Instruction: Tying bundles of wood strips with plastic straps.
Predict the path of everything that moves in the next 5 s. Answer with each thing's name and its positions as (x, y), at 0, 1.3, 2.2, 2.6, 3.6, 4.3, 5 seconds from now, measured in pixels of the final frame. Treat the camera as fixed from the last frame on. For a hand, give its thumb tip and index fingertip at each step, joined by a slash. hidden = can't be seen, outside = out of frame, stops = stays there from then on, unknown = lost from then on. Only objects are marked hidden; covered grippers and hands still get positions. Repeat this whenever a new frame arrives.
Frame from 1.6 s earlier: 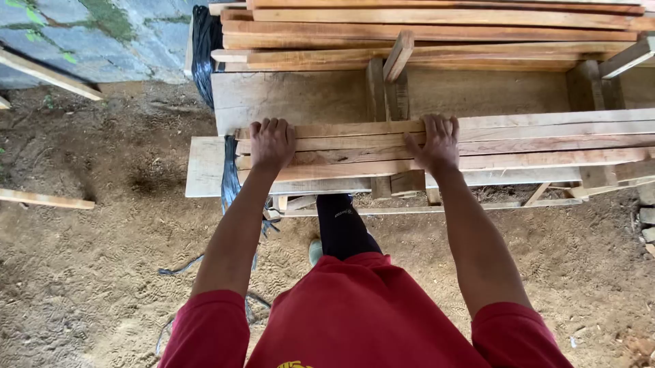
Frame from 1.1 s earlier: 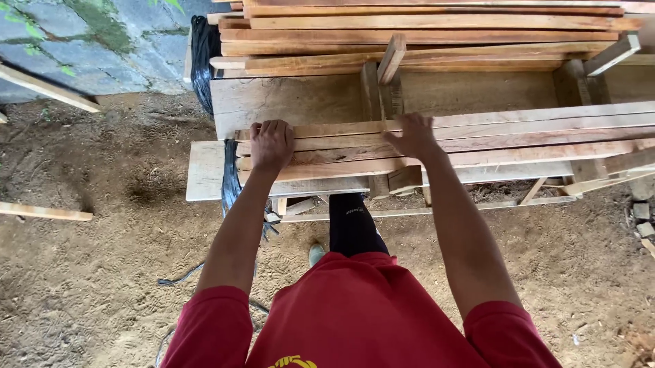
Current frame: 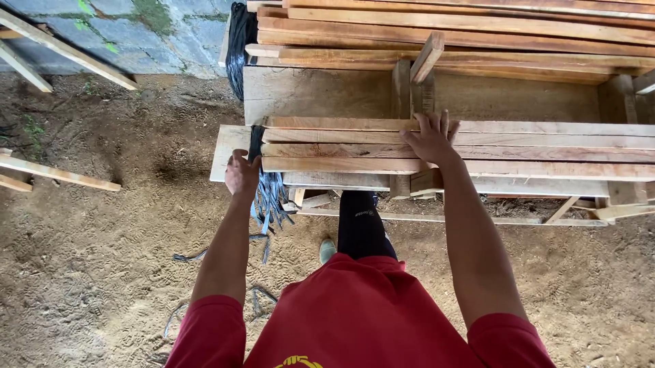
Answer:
black plastic strap: (255, 153) (224, 97) (439, 94) (460, 112) (443, 127) (421, 128) (408, 154)
left hand: (259, 159)/(246, 157) (205, 43)/(212, 50) (367, 153)/(370, 149) (381, 197)/(384, 196) (381, 191)/(378, 198) (379, 191)/(389, 189) (390, 202)/(397, 197)
right hand: (401, 132)/(414, 115) (401, 130)/(416, 112) (429, 85)/(419, 84) (447, 109)/(443, 112) (403, 127)/(400, 134) (425, 131)/(423, 135) (421, 169)/(412, 159)

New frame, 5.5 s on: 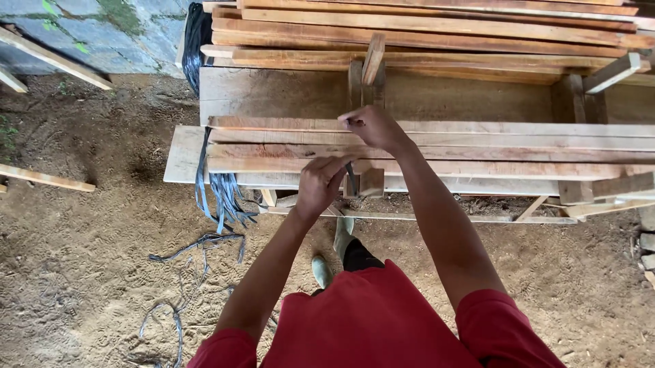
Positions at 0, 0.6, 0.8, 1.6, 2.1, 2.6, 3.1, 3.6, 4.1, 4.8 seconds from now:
black plastic strap: (350, 158) (344, 125) (342, 132) (349, 132) (348, 133) (343, 137) (345, 137) (340, 134) (343, 138) (341, 150)
left hand: (344, 167)/(355, 157) (346, 142)/(349, 139) (342, 108)/(340, 111) (356, 108)/(352, 120) (363, 102)/(359, 118) (342, 113)/(344, 123) (343, 101)/(351, 114) (316, 114)/(321, 119) (317, 98)/(327, 104) (332, 131)/(341, 146)
right hand: (347, 125)/(339, 122) (351, 55)/(345, 54) (346, 103)/(344, 104) (351, 99)/(346, 97) (367, 107)/(363, 111) (358, 117)/(358, 115) (355, 112)/(348, 106) (362, 114)/(361, 109) (358, 88)/(358, 92) (336, 96)/(337, 108)

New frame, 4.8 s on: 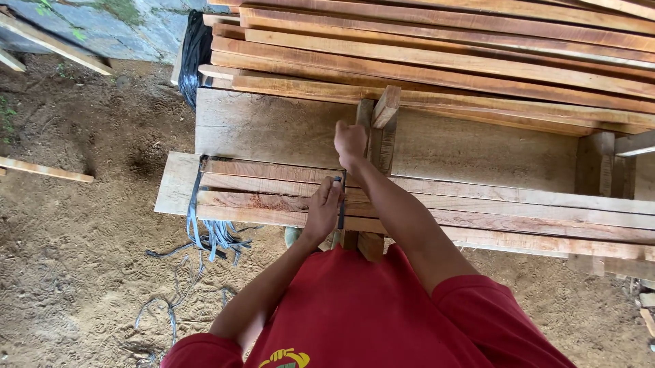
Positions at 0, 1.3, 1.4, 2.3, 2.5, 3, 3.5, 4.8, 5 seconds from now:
left hand: (334, 182)/(342, 196) (339, 203)/(336, 192) (337, 199)/(335, 189) (340, 185)/(344, 198) (328, 170)/(333, 194) (330, 179)/(334, 200) (318, 176)/(326, 194) (335, 145)/(334, 161) (333, 143)/(339, 163)
right hand: (342, 124)/(342, 139) (323, 137)/(328, 147) (325, 135)/(329, 147) (323, 133)/(329, 148) (317, 142)/(325, 151) (315, 148)/(321, 154) (314, 145)/(323, 154) (353, 177)/(361, 194) (344, 186)/(340, 179)

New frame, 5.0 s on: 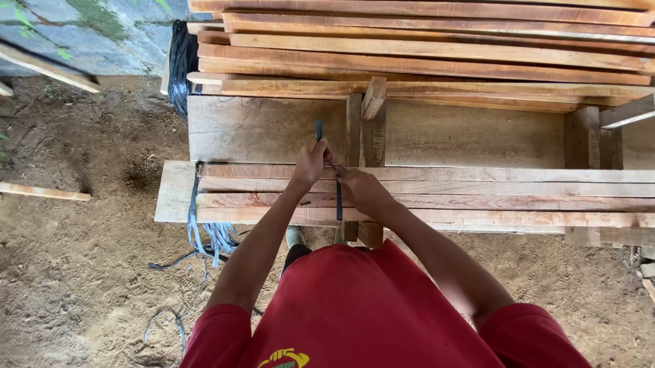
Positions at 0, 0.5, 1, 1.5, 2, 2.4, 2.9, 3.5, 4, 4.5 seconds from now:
left hand: (325, 137)/(332, 156) (334, 158)/(330, 169) (336, 166)/(333, 155) (341, 169)/(333, 169) (338, 165)/(332, 166) (334, 170)/(328, 165) (332, 166)/(318, 163) (329, 167)/(328, 164) (332, 170)/(329, 170) (330, 177)/(327, 180)
right hand: (339, 178)/(334, 172) (339, 186)/(339, 178) (341, 169)/(329, 170) (309, 135)/(301, 141) (343, 175)/(339, 162) (342, 170)/(339, 166) (334, 163)/(338, 167) (341, 166)/(344, 166) (338, 165)/(346, 159) (324, 144)/(329, 144)

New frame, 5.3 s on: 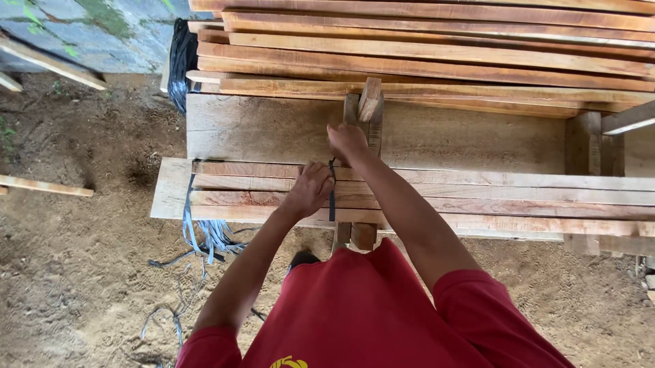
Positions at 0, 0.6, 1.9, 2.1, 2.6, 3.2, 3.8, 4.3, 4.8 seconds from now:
bundle of pale wood strips: (458, 200) (462, 201) (464, 179) stops
black plastic strap: (332, 186) (341, 176) stops
black plastic strap: hidden hidden (204, 176) (202, 175) (202, 173) (152, 176) (399, 215) (515, 206) (572, 168)
left hand: (331, 180)/(330, 182) (292, 187)/(287, 164) (206, 187)/(197, 186) (200, 186)/(196, 186) (203, 183)/(196, 184) (154, 173)/(156, 176) (396, 210)/(391, 204) (532, 211)/(529, 203) (533, 153)/(531, 148)
right hand: (337, 137)/(336, 134) (293, 169)/(303, 156) (290, 190)/(298, 163) (291, 188)/(299, 163) (290, 189)/(298, 164) (294, 187)/(302, 160) (410, 228)/(398, 224) (552, 242)/(568, 208) (630, 183)/(623, 175)

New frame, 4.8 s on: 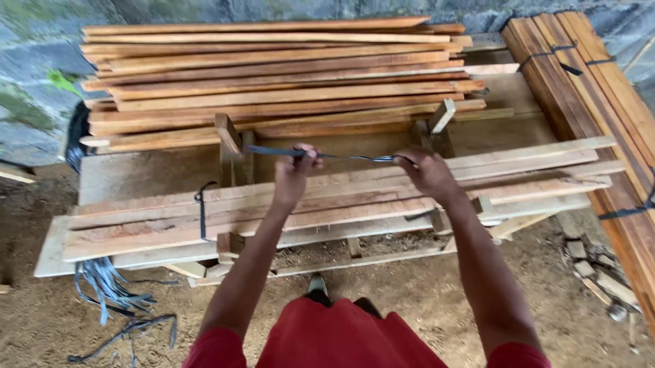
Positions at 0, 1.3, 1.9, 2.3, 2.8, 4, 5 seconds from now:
black plastic strap: (348, 157) (381, 163) (379, 166) (423, 237) (415, 234) (424, 171) (420, 154)
left hand: (312, 151)/(311, 148) (367, 216)/(367, 172) (386, 249)/(389, 243) (375, 217)/(368, 213) (386, 214)/(385, 216) (396, 224)/(397, 215) (415, 164)/(418, 164)
right hand: (395, 161)/(392, 156) (383, 165)/(384, 162) (387, 164)/(388, 165) (389, 160)/(390, 162) (385, 163)/(388, 166) (436, 174)/(431, 173) (421, 145)/(422, 147)

